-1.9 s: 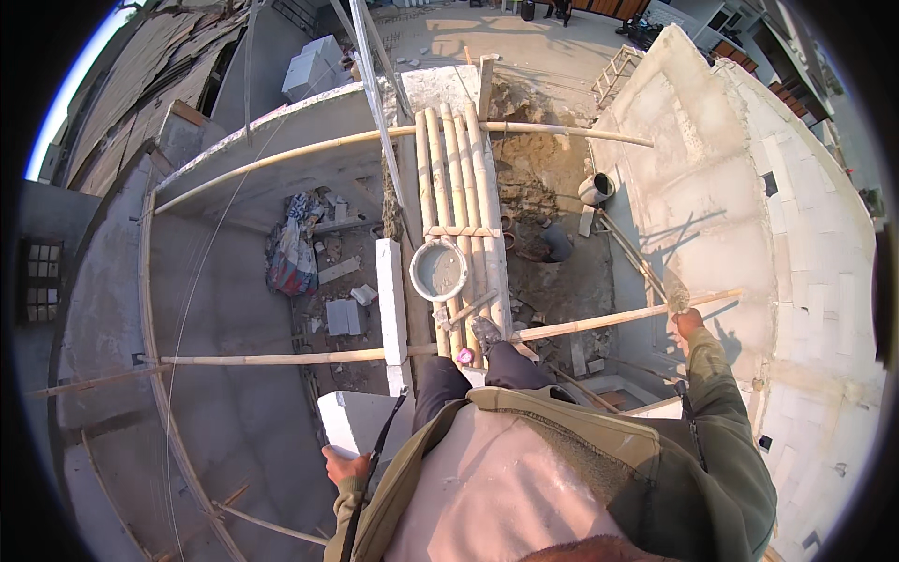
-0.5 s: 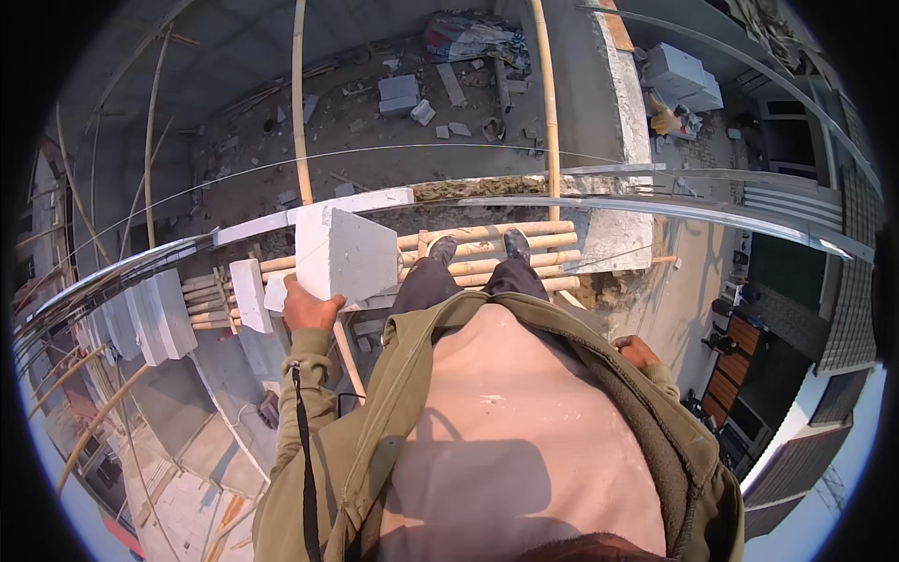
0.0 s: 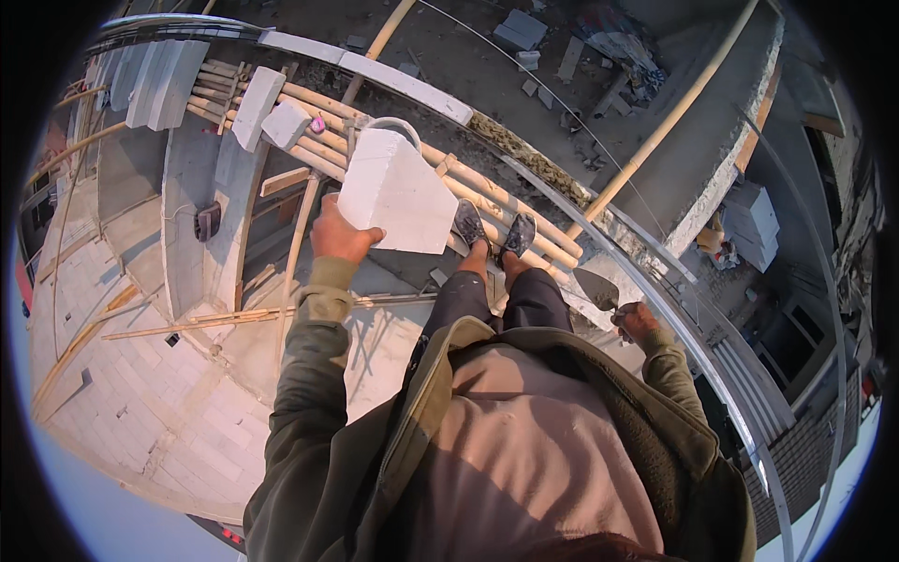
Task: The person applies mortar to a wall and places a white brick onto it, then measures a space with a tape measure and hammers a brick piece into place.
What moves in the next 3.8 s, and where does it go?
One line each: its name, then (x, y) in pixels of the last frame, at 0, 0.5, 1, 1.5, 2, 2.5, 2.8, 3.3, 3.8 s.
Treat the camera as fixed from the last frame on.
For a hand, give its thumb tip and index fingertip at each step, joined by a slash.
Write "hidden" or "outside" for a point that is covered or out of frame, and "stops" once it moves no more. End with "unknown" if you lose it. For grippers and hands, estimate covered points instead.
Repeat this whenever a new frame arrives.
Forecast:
large white brick: (396, 194) (400, 211) (386, 241) (394, 246) (396, 251) (406, 251) stops
mortar trowel: (601, 294) (488, 149) (400, 143) (411, 151) (429, 175) (407, 152) (409, 155) (421, 191) (424, 170)
left hand: (380, 232)/(342, 200) (409, 254)/(374, 236) (393, 285)/(363, 281) (398, 294)/(367, 298) (405, 296)/(372, 303) (421, 301)/(383, 306) (429, 296)/(391, 304) (424, 298)/(387, 299) (421, 297)/(385, 297)
right hand: (611, 318)/(614, 322) (500, 175)/(508, 167) (410, 146)/(417, 144) (427, 162)/(432, 155) (453, 182)/(451, 172) (429, 160)/(434, 154) (416, 154)/(425, 152) (448, 192)/(446, 182) (451, 178)/(450, 167)

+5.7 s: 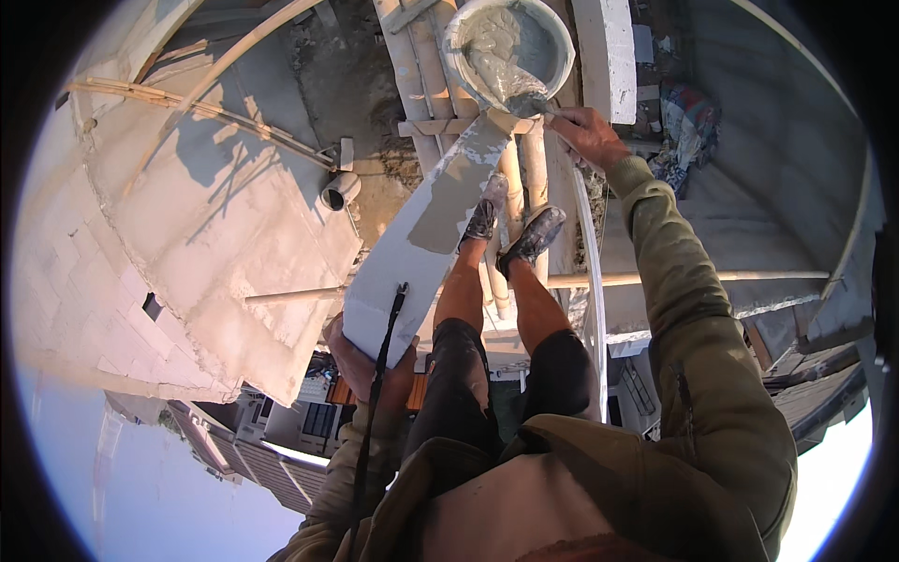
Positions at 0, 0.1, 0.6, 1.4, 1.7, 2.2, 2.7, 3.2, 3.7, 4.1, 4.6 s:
large white brick: (421, 239) (419, 248) (417, 232) (384, 197) (386, 184) (358, 175) (371, 182) (392, 201) (425, 209) (425, 299) (623, 250)
mortar trowel: (531, 107) (518, 125) (519, 164) (515, 85) (581, 159) (567, 122) (574, 108) (546, 117) (527, 77) stops
left hand: (409, 340)/(349, 312) (407, 335)/(354, 306) (400, 328)/(345, 300) (343, 299)/(288, 264) (324, 298)/(268, 261) (289, 314)/(256, 280) (317, 316)/(282, 279) (351, 323)/(295, 284) (381, 321)/(331, 273) (269, 452)/(270, 401) (446, 260)/(445, 243)
right hand: (548, 118)/(556, 132) (561, 176)/(565, 169) (558, 217)/(565, 198) (547, 127)/(553, 117) (579, 200)/(587, 197) (558, 138)/(555, 141) (565, 87)/(571, 102) (564, 148)/(552, 142) (457, 288)/(486, 229) (447, 317)/(445, 312) (638, 330)/(689, 303)

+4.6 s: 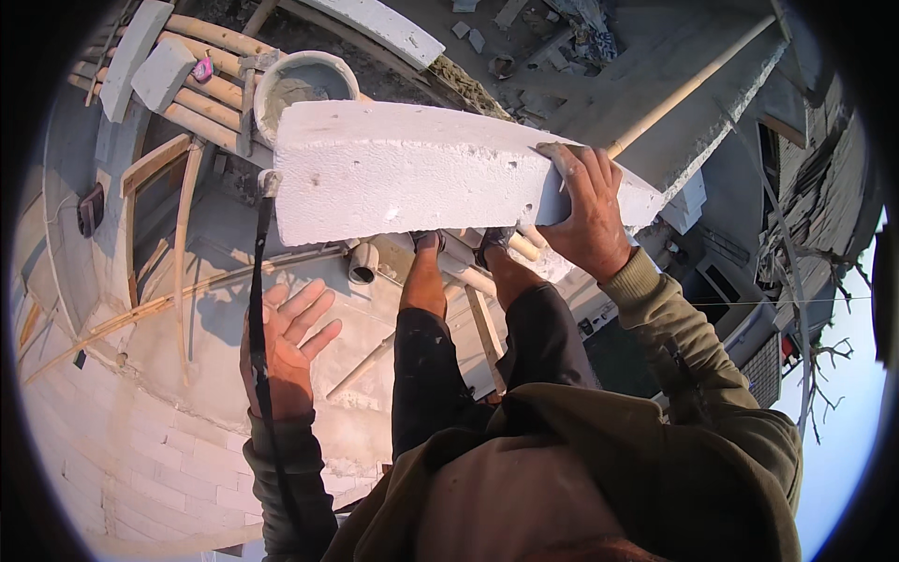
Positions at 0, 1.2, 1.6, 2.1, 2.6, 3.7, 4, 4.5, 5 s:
large white brick: (442, 169) (479, 93) (477, 91) (475, 92) (474, 92) (442, 74) stops
hatchet-style hammer: (249, 101) (249, 101) (249, 101) (249, 101) (249, 101) (249, 101) (265, 41) (247, 69) (390, 106)
left hand: (266, 304)/(296, 286) (514, 271)/(510, 271) (513, 263)/(511, 267) (508, 256)/(507, 260) (500, 255)/(501, 257) (475, 228)/(478, 226) (472, 229)/(481, 227) (457, 230)/(465, 230) (474, 290)/(472, 292)
right hand: (541, 213)/(548, 148) (517, 140)/(531, 105) (514, 141)/(528, 104) (514, 138)/(526, 101) (510, 139)/(523, 96) (251, 161)/(245, 140) (250, 111)/(250, 95) (231, 117)/(230, 97) (429, 174)/(440, 143)

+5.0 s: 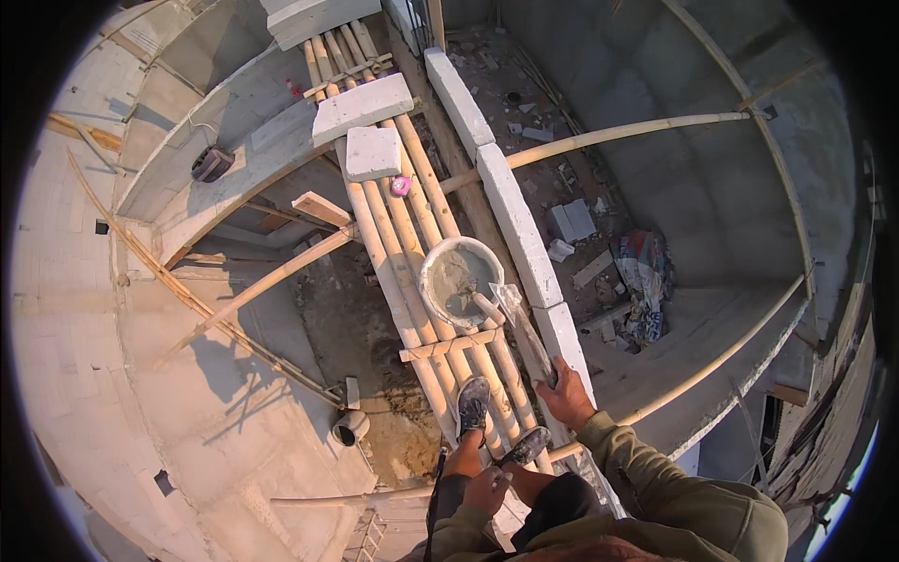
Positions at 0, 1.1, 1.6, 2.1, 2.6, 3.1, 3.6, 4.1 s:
large white brick: (562, 344) (562, 344) (562, 344) (562, 344) (562, 344) (562, 344) (577, 391) (572, 380)
hatchet-style hammer: (525, 330) (578, 494) (603, 409) (566, 347) (564, 338) (554, 379) (557, 390) (559, 361)
left hand: (505, 480)/(499, 483) (503, 456)/(486, 455) (543, 364)/(531, 368) (548, 338)/(527, 322) (543, 335)/(528, 323) (527, 301)/(527, 290) (521, 304)/(557, 310) (523, 301)/(555, 307)
right hand: (530, 384)/(542, 368) (555, 523)/(561, 513) (581, 431)/(585, 432) (556, 379)/(569, 363) (555, 372)/(568, 355) (538, 411)/(545, 408) (539, 414)/(546, 412) (544, 388)/(554, 384)

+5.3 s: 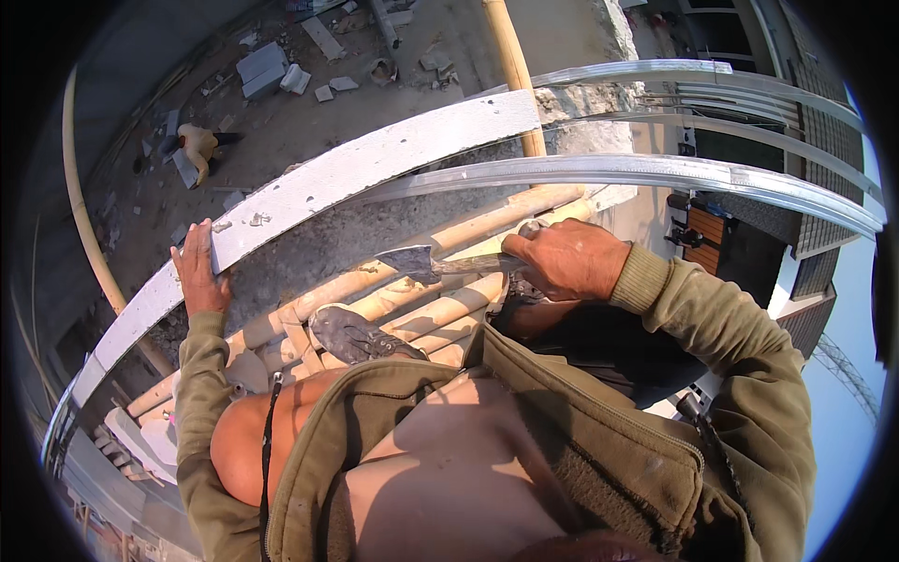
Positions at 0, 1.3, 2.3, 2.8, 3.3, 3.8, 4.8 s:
large white brick: (368, 162) (402, 144) (396, 151) (388, 156) stops
hatchet-style hammer: (449, 263) hidden hidden hidden hidden (630, 121) (506, 89)
right hand: (536, 272)/(527, 250) (522, 151)/(531, 102) (514, 131)/(503, 102) (513, 140)/(508, 106) (581, 236)/(591, 222) (632, 149)/(637, 127) (544, 104)/(531, 85)

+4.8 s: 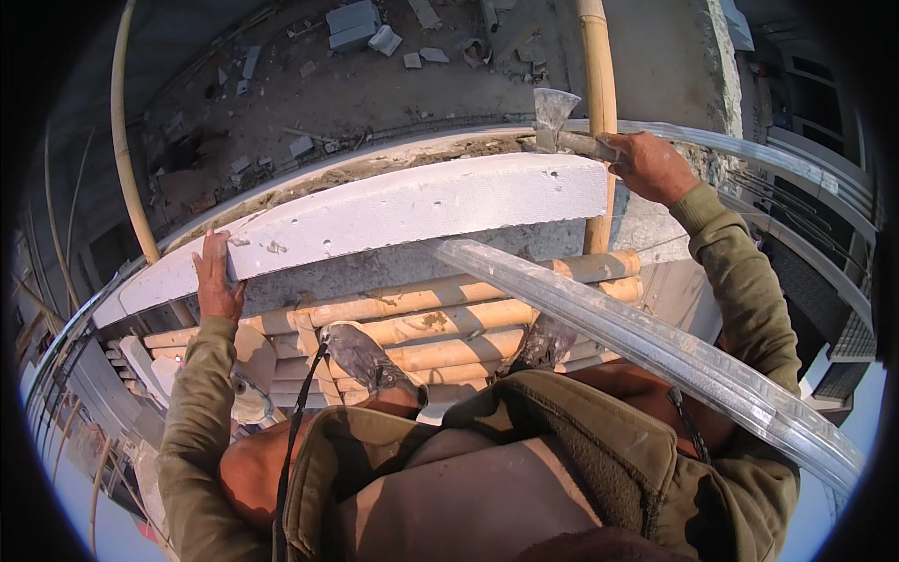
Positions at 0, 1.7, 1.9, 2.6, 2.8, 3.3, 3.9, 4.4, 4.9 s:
large white brick: (414, 205) (393, 201) (406, 199) (388, 192) stops
hatchet-style hammer: (579, 138) (584, 182) (588, 181) (619, 289) (596, 276) hidden hidden hidden hidden
pink tape measure: hidden hidden hidden hidden hidden (175, 395) (175, 395) (191, 364) (206, 356)
left hand: (240, 280)/(227, 234) (245, 266)/(229, 225) (239, 267)/(226, 225) (243, 280)/(215, 218) (188, 261)/(165, 219) (130, 417)/(112, 392) (162, 393)/(161, 389) (199, 353)/(191, 359) (209, 353)/(198, 352)
right hand: (618, 168)/(610, 140) (610, 221)/(613, 194) (612, 223)/(617, 195) (613, 324)/(626, 324) (596, 354)/(603, 358) (624, 293)/(633, 294) (619, 250)/(632, 250) (665, 322)/(679, 325) (650, 359)/(663, 367)

